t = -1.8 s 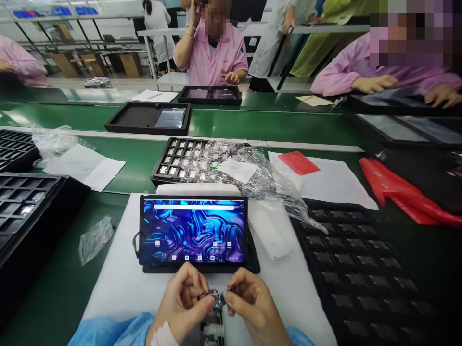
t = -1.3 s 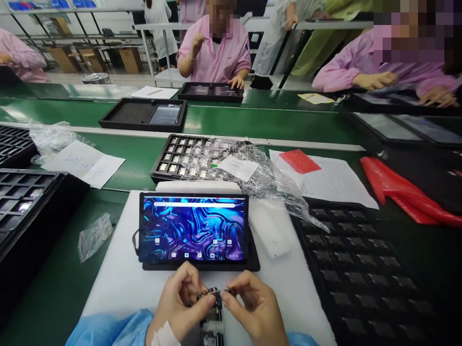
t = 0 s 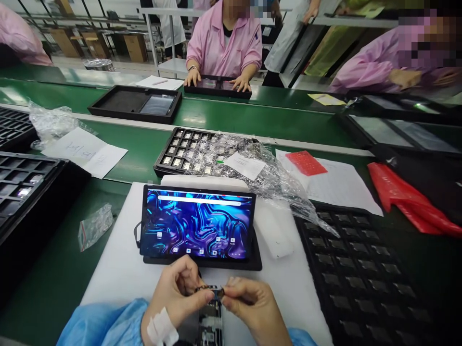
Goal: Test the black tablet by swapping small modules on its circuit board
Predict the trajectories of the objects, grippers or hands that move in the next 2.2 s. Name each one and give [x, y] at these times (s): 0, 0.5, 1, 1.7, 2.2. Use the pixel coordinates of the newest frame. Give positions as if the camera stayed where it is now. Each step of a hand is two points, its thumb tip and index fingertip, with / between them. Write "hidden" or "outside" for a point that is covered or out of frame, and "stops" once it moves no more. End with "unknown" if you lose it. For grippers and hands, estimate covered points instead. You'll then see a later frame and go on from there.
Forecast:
small circuit board with metal shield: [211, 291] [212, 298] [209, 301] [210, 317] [212, 312]
left hand: [216, 289]/[192, 285] [216, 298]/[192, 293] [217, 307]/[202, 300] outside/[211, 337] [214, 335]/[214, 327]
right hand: [217, 300]/[223, 299] [215, 316]/[227, 305] [216, 310]/[215, 303] [243, 311]/[242, 321] [237, 315]/[233, 320]

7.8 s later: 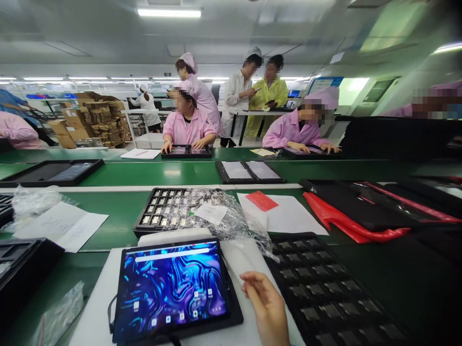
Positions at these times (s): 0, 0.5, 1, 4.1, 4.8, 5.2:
right hand: [245, 281]/[242, 278] [244, 286]/[239, 282] [240, 311]/[233, 312] outside outside outside

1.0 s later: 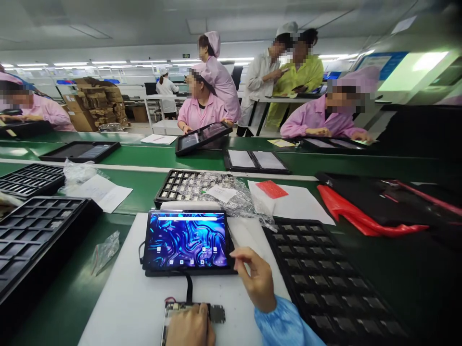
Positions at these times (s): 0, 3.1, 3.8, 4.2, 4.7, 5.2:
small circuit board with metal shield: hidden [207, 308] [215, 292] stops
right hand: [238, 259]/[233, 259] [213, 304]/[214, 342] [218, 289]/[216, 329] [218, 290]/[211, 324] [218, 290]/[213, 325] [218, 288]/[209, 316]

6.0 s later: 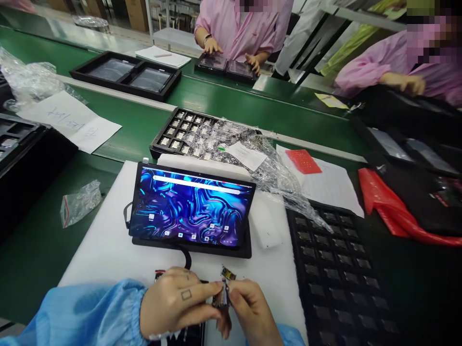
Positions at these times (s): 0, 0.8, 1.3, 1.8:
left hand: [219, 316]/[224, 287] [215, 308]/[221, 286] [217, 309]/[220, 289] [215, 305]/[219, 285]

